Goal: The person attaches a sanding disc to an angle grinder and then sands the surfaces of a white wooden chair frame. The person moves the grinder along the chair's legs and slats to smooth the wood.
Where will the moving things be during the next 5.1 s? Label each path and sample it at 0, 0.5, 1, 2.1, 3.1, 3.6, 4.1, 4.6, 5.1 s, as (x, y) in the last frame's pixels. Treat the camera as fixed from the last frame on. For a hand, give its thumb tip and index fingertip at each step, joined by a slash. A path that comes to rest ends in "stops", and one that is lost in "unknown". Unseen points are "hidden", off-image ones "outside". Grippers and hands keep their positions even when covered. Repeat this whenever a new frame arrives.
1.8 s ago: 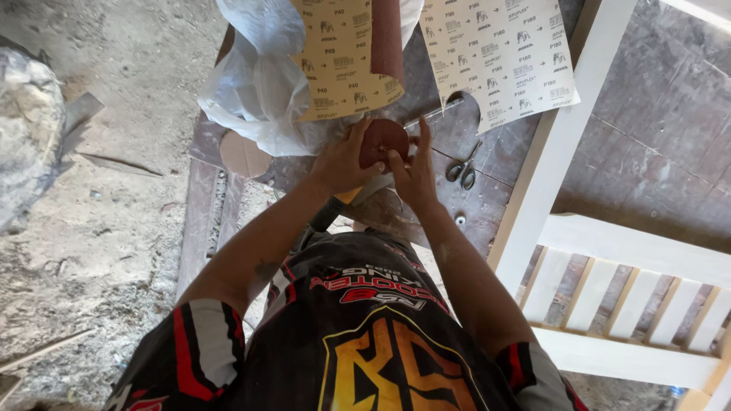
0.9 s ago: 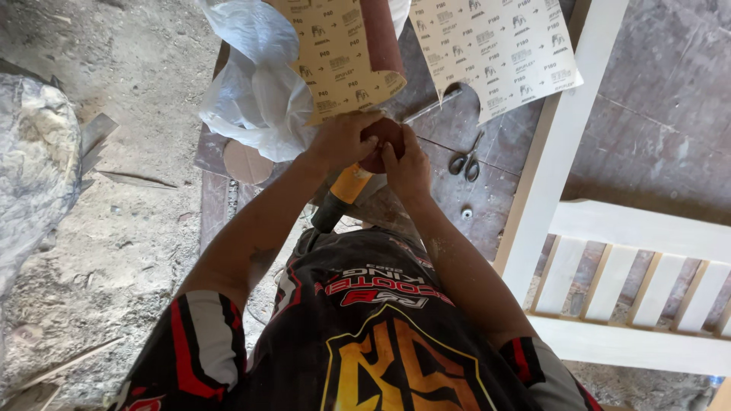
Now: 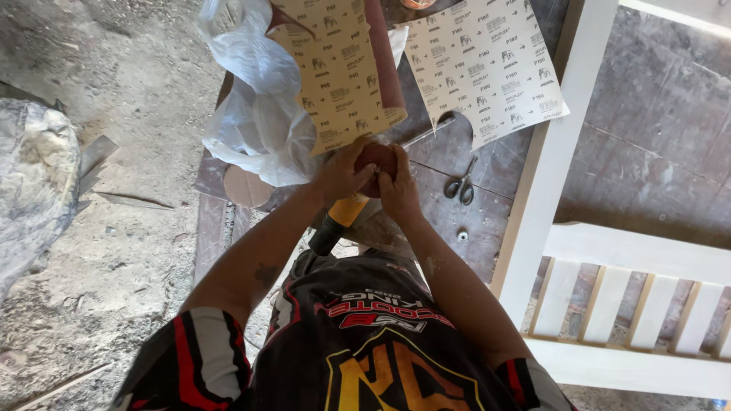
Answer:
yellow and black angle grinder: (345, 212) (345, 208) (345, 212) (353, 214) (347, 209) (350, 222) (357, 221) stops
round reddish-brown sanding disc: (376, 168) (376, 166) (377, 169) (386, 174) (378, 167) (389, 193) (397, 193) (403, 190) (401, 198)
small metal lock nut: (463, 235) (463, 235) (463, 235) (471, 248) (366, 174) (378, 196) (387, 193) (395, 190) (398, 196)
left hand: (374, 164)/(374, 135) (376, 166)/(385, 137) (372, 174)/(381, 147) (378, 173)/(374, 135) (365, 194)/(369, 160) (386, 206)/(379, 169) (390, 203)/(381, 173) (391, 207)/(383, 178) (391, 207)/(387, 176)
right hand: (385, 170)/(395, 140) (382, 163)/(390, 141) (383, 178)/(400, 155) (464, 237)/(466, 235) (383, 169)/(385, 161) (392, 186)/(375, 157) (395, 177)/(399, 156) (405, 186)/(407, 168) (414, 191)/(399, 170)

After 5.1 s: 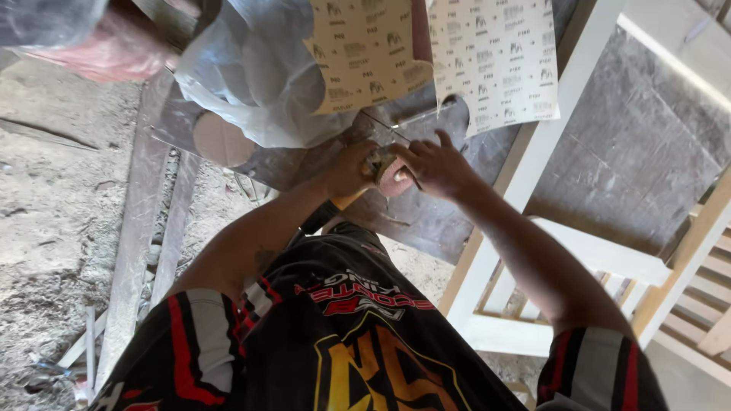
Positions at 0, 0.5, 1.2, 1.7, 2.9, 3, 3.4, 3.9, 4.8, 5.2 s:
yellow and black angle grinder: (346, 198) (345, 196) (348, 196) (350, 201) (348, 203) (349, 208) (343, 195) (338, 187) (361, 200) (361, 201)
round reddish-brown sanding disc: (394, 177) (399, 174) (396, 172) (403, 172) (399, 171) (400, 177) (391, 164) (371, 150) (388, 169) (397, 178)
small metal lock nut: (399, 176) (401, 174) (401, 173) (405, 170) (403, 170) (403, 177) (391, 163) (371, 150) hidden hidden
left hand: (383, 185)/(382, 151) (386, 182)/(381, 144) (384, 182)/(380, 146) (391, 178)/(379, 142) (387, 180)/(382, 152) (387, 182)/(379, 149) (375, 176)/(382, 156) (358, 170)/(368, 158) (386, 172)/(390, 147) (394, 187)/(391, 157)
right hand: (408, 171)/(396, 147) (406, 172)/(422, 145) (404, 174)/(405, 141) (390, 194)/(417, 156) (385, 195)/(417, 133) (387, 198)/(416, 141) (400, 158)/(404, 145) (427, 119)/(406, 125) (383, 184)/(390, 171) (419, 137)/(414, 158)

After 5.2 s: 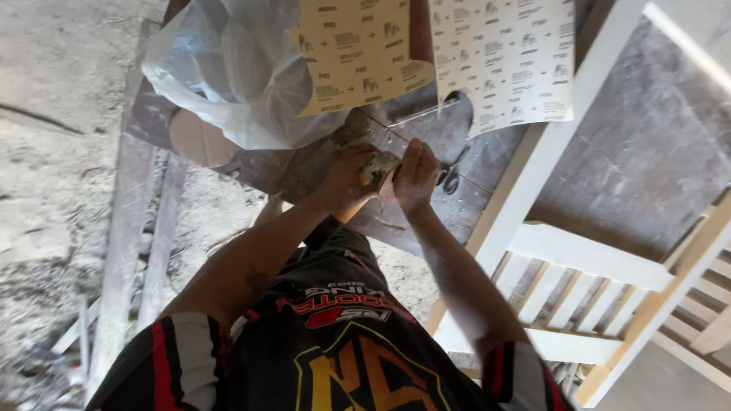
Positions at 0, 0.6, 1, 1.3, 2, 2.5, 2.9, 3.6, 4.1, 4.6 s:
yellow and black angle grinder: (352, 207) (351, 207) (348, 213) (346, 204) (343, 197) (374, 204) (475, 372) (485, 368) (458, 367) (465, 375)
round reddish-brown sanding disc: (391, 183) (388, 182) (386, 179) (384, 177) (392, 168) (398, 160) (521, 371) (547, 382) (516, 370) (526, 379)
small metal lock nut: hidden hidden hidden hidden hidden (398, 160) (521, 371) (546, 380) (515, 367) (523, 376)
red sandpaper sheet with tan backing: (363, 54) (363, 54) (363, 54) (363, 54) (363, 54) (363, 54) (363, 54) (370, 21) outside (403, 166)
black-handled scissors: (450, 175) (450, 175) (450, 175) (450, 175) (450, 175) (450, 175) (448, 177) (373, 154) (309, 135) (309, 135)
left hand: (388, 191)/(385, 158) (382, 176)/(378, 151) (379, 192)/(376, 171) (374, 178)/(370, 161) (379, 170)/(373, 148) (364, 233)/(368, 198) (439, 210)/(463, 189) (382, 144)/(336, 95) (330, 70)/(357, 38) (328, 151)/(327, 139)
right hand: (416, 139)/(411, 161) (411, 124)/(407, 146) (355, 193)/(376, 188) (382, 124)/(388, 134) (359, 138)/(373, 155) (394, 264)/(418, 237) (477, 376)/(475, 352) (488, 373)/(495, 345) (459, 375)/(468, 339) (472, 379)/(484, 351)

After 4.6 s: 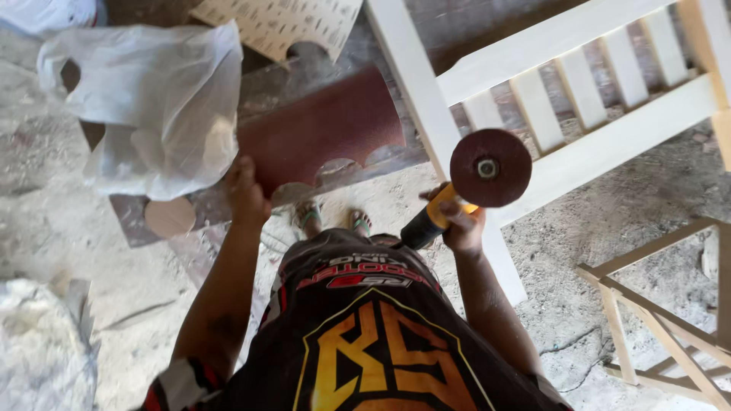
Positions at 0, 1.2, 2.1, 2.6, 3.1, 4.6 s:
yellow and black angle grinder: (443, 210) (419, 155) (395, 316) (380, 349) (389, 341) (357, 191)
round reddish-brown sanding disc: (490, 168) (469, 107) (444, 314) (418, 347) (427, 334) (324, 163)
small metal lock nut: (487, 168) (467, 106) (444, 314) (418, 347) (427, 334) hidden
red sandpaper sheet with tan backing: (320, 129) hidden hidden hidden (352, 218) (288, 171)
left hand: (241, 159)/(245, 156) (374, 202)/(372, 193) (332, 241)/(327, 241) unknown
right hand: (446, 208)/(445, 181) (423, 155)/(416, 146) (396, 314)/(403, 301) (380, 349)/(379, 341) (391, 348)/(397, 336) (342, 203)/(355, 200)

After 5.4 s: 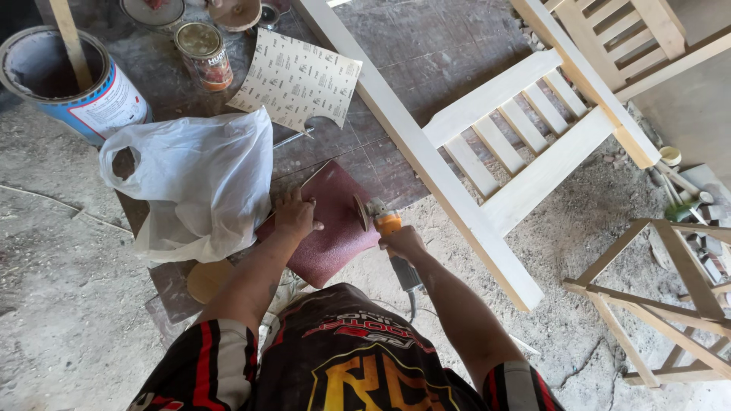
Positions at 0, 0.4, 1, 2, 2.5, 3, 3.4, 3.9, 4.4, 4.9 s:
yellow and black angle grinder: (393, 236) (402, 234) (400, 236) (401, 240) (402, 241) (420, 244) (405, 245) (455, 293) outside outside
round reddish-brown sanding disc: (361, 212) (375, 207) (373, 209) (374, 209) (376, 212) (398, 210) (416, 229) (441, 253) outside outside
red sandpaper sheet with tan backing: (326, 224) (331, 222) (326, 226) (328, 224) (330, 225) (340, 225) (338, 230) (338, 219) (292, 238) hidden
left hand: (323, 228)/(314, 199) (324, 227)/(314, 198) (323, 229)/(314, 200) (323, 227)/(314, 199) (324, 227)/(315, 198) (323, 226)/(315, 200) (322, 231)/(315, 204) (307, 199)/(305, 190) (342, 282)/(321, 263) outside
right hand: (383, 245)/(394, 243) (391, 243)/(403, 243) (391, 244)/(404, 243) (387, 244)/(397, 244) (390, 244)/(405, 242) (405, 253)/(412, 252) (392, 246)/(400, 249) (439, 298)/(447, 294) outside outside

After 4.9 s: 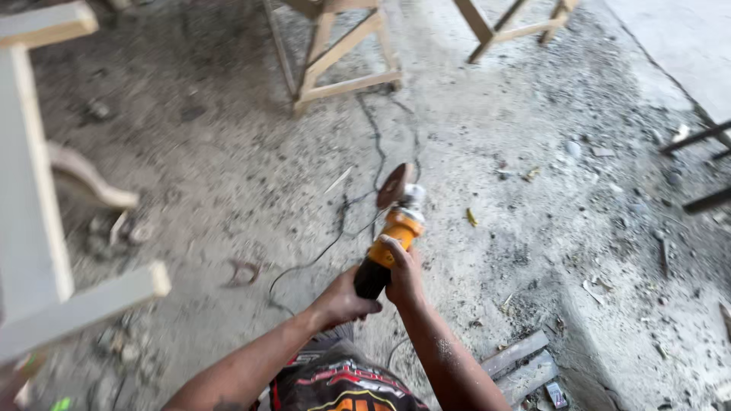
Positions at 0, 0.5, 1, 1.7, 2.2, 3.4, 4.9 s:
yellow and black angle grinder: (391, 240) (502, 97) outside outside outside outside outside
round reddish-brown sanding disc: (394, 186) (508, 54) outside outside outside outside outside
left hand: (384, 314)/(378, 287) (484, 131)/(481, 133) (536, 25)/(532, 28) outside outside outside outside
right hand: (386, 240)/(385, 235) (510, 83)/(498, 84) outside outside outside outside outside

